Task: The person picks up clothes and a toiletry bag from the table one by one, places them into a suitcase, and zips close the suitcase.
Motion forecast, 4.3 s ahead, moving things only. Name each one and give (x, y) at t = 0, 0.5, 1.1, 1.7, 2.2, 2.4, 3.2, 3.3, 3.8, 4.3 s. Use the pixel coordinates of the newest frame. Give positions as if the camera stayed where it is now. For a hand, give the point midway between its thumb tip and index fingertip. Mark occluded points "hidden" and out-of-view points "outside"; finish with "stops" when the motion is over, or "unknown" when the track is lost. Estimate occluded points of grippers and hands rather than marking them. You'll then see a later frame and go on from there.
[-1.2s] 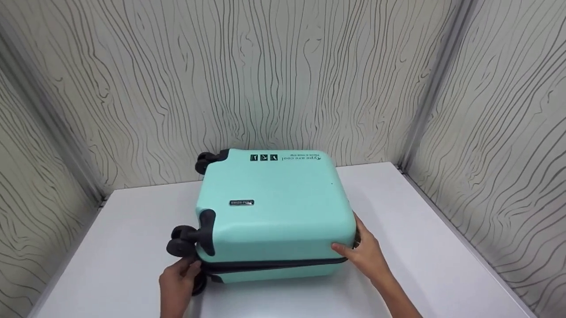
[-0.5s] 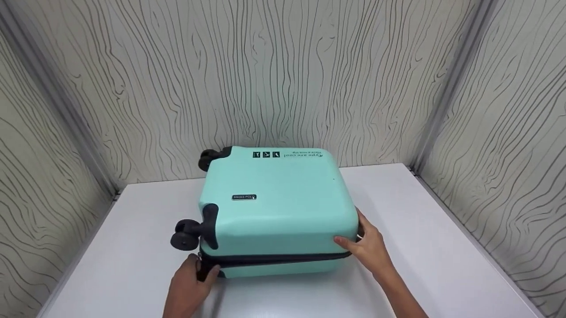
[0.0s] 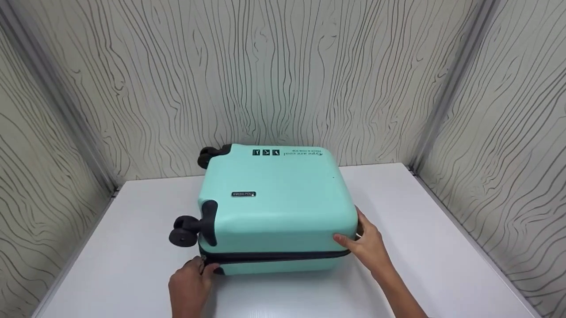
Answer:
left hand: (219, 276) (233, 276) (269, 279) (324, 278) (356, 277) (356, 275) (211, 269) (210, 265) (210, 255) unknown
right hand: (347, 225) (348, 225) (348, 225) (347, 226) (346, 228) (346, 228) (352, 222) (351, 222) (344, 241) unknown

